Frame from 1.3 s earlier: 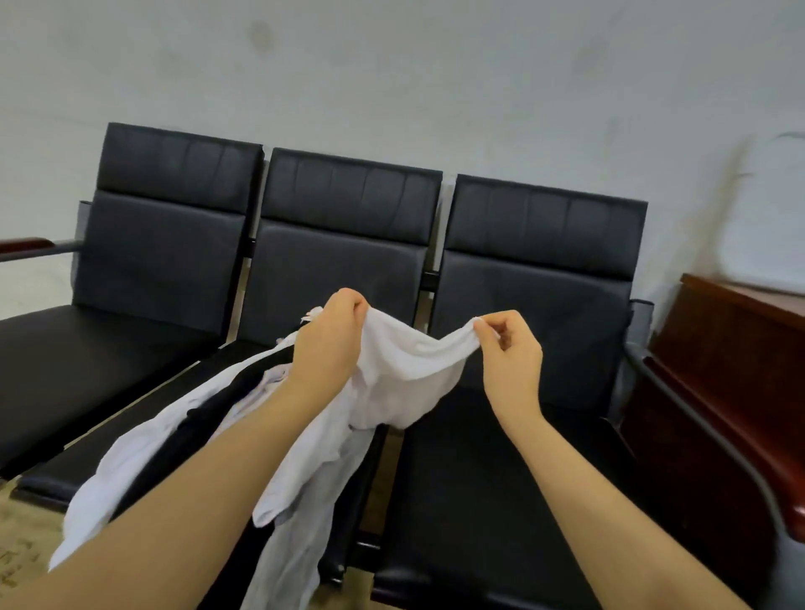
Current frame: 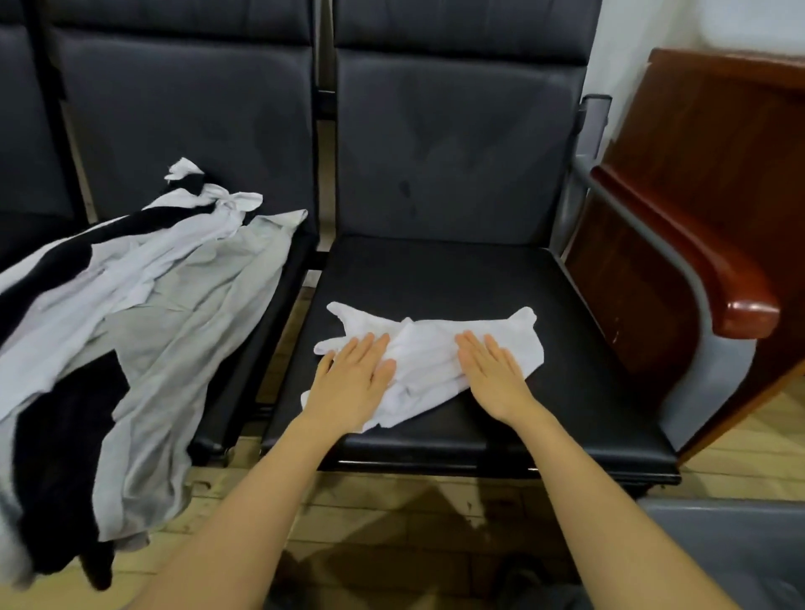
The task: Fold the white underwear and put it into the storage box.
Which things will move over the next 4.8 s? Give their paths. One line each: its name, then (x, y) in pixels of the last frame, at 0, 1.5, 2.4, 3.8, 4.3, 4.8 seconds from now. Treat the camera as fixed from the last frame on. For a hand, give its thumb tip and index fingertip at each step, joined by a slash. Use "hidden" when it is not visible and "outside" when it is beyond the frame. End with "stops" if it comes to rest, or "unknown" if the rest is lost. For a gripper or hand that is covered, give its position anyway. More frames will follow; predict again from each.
white tank top: (425, 365) (421, 364) (423, 375) (409, 393) (410, 396) (448, 389)
left hand: (387, 362)/(385, 333) (392, 360)/(391, 353) (380, 339)/(384, 346) (372, 367)/(367, 371) (338, 336)/(347, 331) (316, 152)/(329, 151)
right hand: (463, 356)/(458, 336) (469, 349)/(463, 352) (484, 350)/(478, 352) (458, 357)/(458, 359) (499, 359)/(490, 340) (607, 184)/(589, 176)

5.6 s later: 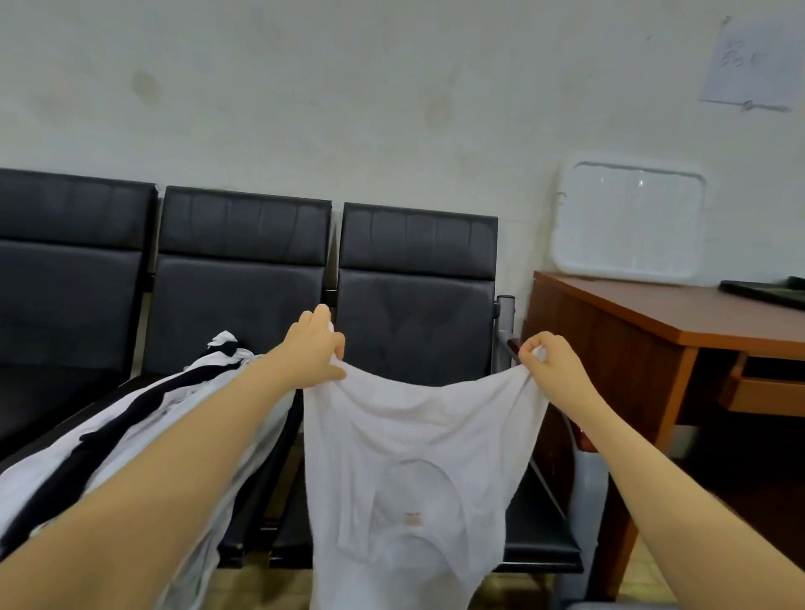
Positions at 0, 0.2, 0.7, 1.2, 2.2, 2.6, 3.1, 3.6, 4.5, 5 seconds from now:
white tank top: (415, 478) (416, 491) (407, 498) (410, 505) (408, 556) (408, 573) (406, 565) (415, 552) (416, 482) (416, 517)
left hand: (347, 366)/(338, 355) (326, 377)/(320, 369) (290, 384)/(312, 370) (323, 381)/(310, 392) (334, 463)/(333, 462) (340, 470)/(347, 462) (343, 468)/(344, 472) (348, 434)/(353, 440) (360, 375)/(357, 378) (335, 472)/(326, 484)
right hand: (522, 349)/(523, 352) (531, 366)/(524, 371) (528, 386)/(522, 383) (537, 390)/(533, 401) (491, 470)/(487, 475) (482, 481)/(480, 480) (476, 486)/(472, 480) (475, 432)/(468, 438) (492, 386)/(486, 389) (510, 482)/(504, 488)

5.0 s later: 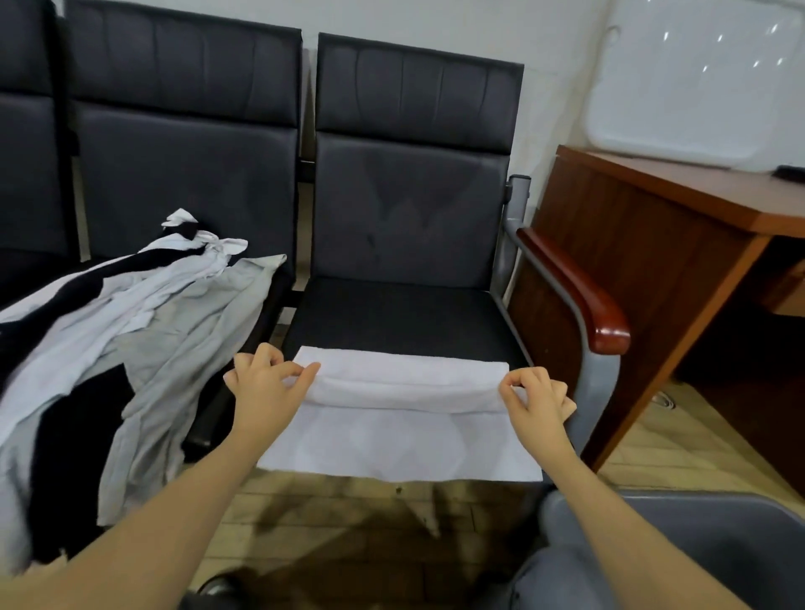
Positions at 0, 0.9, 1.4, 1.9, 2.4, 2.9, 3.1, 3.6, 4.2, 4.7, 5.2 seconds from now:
white tank top: (402, 415) (396, 388) (393, 382) (393, 386) (396, 391) (396, 391) (396, 391) (381, 390) (384, 393) (432, 401) (429, 401)
left hand: (310, 371)/(300, 383) (352, 382)/(343, 356) (353, 413)/(355, 412) (340, 431)/(340, 427) (348, 391)/(347, 389) (372, 372)/(365, 348) (362, 366)/(355, 343) (301, 365)/(301, 344) (371, 334)/(376, 311) (454, 331)/(458, 319) (411, 362)/(413, 345)
right hand: (510, 386)/(503, 392) (448, 386)/(449, 367) (403, 415)/(404, 414) (405, 436)/(404, 431) (406, 399)/(402, 395) (437, 378)/(445, 356) (433, 374)/(438, 354) (397, 384)/(394, 359) (416, 380)/(411, 365) (470, 376)/(465, 363) (454, 357)/(450, 341)

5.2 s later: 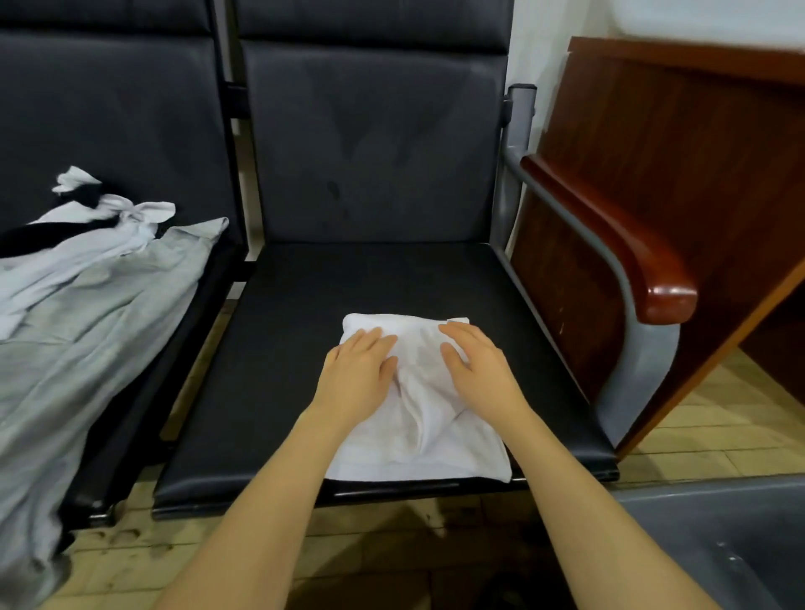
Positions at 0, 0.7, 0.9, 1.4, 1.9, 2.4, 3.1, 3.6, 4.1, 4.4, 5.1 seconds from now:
white tank top: (418, 400) (408, 400) (412, 402) (415, 394) (411, 391) (411, 380) (401, 389) (376, 383) (376, 401) stops
left hand: (390, 353)/(392, 328) (384, 310)/(384, 290) (421, 316)/(421, 301) (415, 311)/(425, 314) (415, 300)/(420, 304) (404, 288)/(411, 285) (382, 339)/(382, 310) (367, 401)/(368, 366) (388, 416)/(385, 392) (390, 391)/(389, 352) (350, 461)/(365, 412)
right hand: (446, 341)/(441, 319) (451, 324)/(460, 313) (448, 322)/(455, 311) (467, 304)/(458, 306) (464, 317)/(451, 306) (468, 290)/(470, 293) (444, 342)/(462, 318) (405, 359)/(406, 351) (472, 370)/(476, 406) (421, 399)/(424, 368) (398, 438)/(396, 409)

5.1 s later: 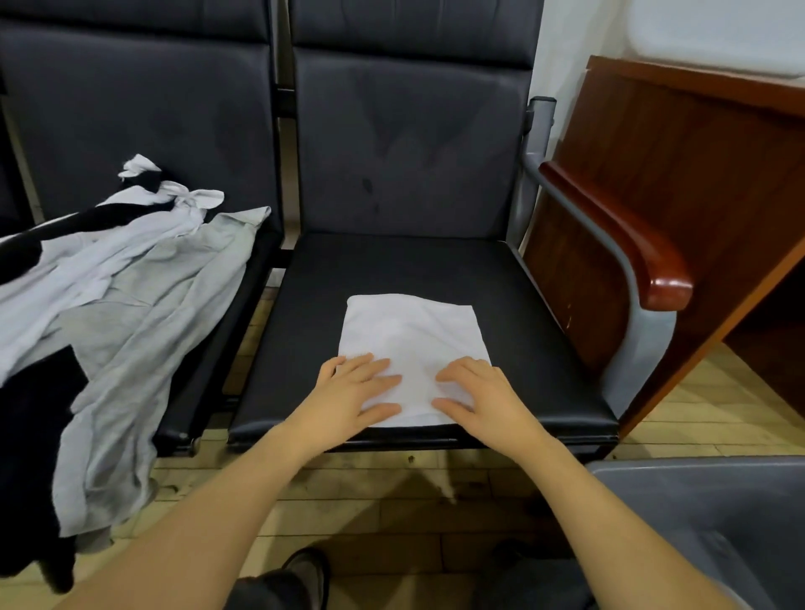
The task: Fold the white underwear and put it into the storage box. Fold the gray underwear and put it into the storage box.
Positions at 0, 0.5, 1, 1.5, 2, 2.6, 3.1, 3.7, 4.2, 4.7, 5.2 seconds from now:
white tank top: (415, 358) (408, 366) (420, 366) (416, 378) (534, 369) (713, 581) outside outside hidden hidden hidden
gray tank top: (151, 340) (151, 340) (151, 340) (151, 340) (151, 340) (151, 340) (151, 340) (151, 340) (151, 340) (151, 340) (186, 344)
left hand: (398, 407)/(403, 376) (378, 412)/(382, 405) (368, 335)/(359, 307) (380, 329)/(378, 304) (509, 313)/(510, 275) (732, 515)/(728, 496) outside/(705, 565) (740, 502)/(740, 465) (451, 347)/(454, 306) (68, 339)/(89, 323) (124, 347)/(124, 346)
right hand: (433, 396)/(430, 373) (437, 414)/(428, 409) (475, 346)/(479, 330) (456, 347)/(447, 325) (613, 331)/(603, 297) outside/(804, 509) outside/(803, 552) outside/(802, 499) (529, 339)/(521, 317) (156, 300)/(167, 289) (215, 314)/(210, 324)

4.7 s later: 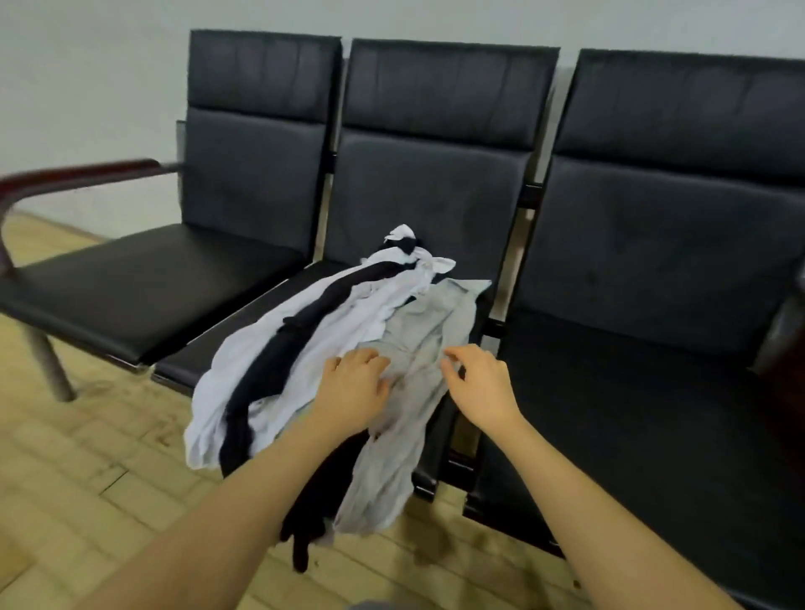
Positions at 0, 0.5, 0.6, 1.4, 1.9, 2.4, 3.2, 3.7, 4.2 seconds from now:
gray tank top: (413, 384) (420, 388) (433, 396) (552, 395) (728, 480) (661, 519) (679, 509) (695, 515) (704, 508)
left hand: (393, 377)/(387, 361) (401, 386)/(391, 382) (404, 388)/(395, 384) (512, 314)/(512, 320) (654, 328)/(652, 330) (628, 473)/(606, 453) (623, 449)/(621, 443) (692, 486)/(679, 468) (660, 437)/(662, 438)
right hand: (442, 358)/(443, 348) (468, 378)/(465, 385) (493, 380)/(488, 387) (650, 361)/(636, 361) outside (674, 504)/(662, 467) (682, 463)/(674, 470) (724, 464)/(707, 460) (718, 473)/(704, 467)

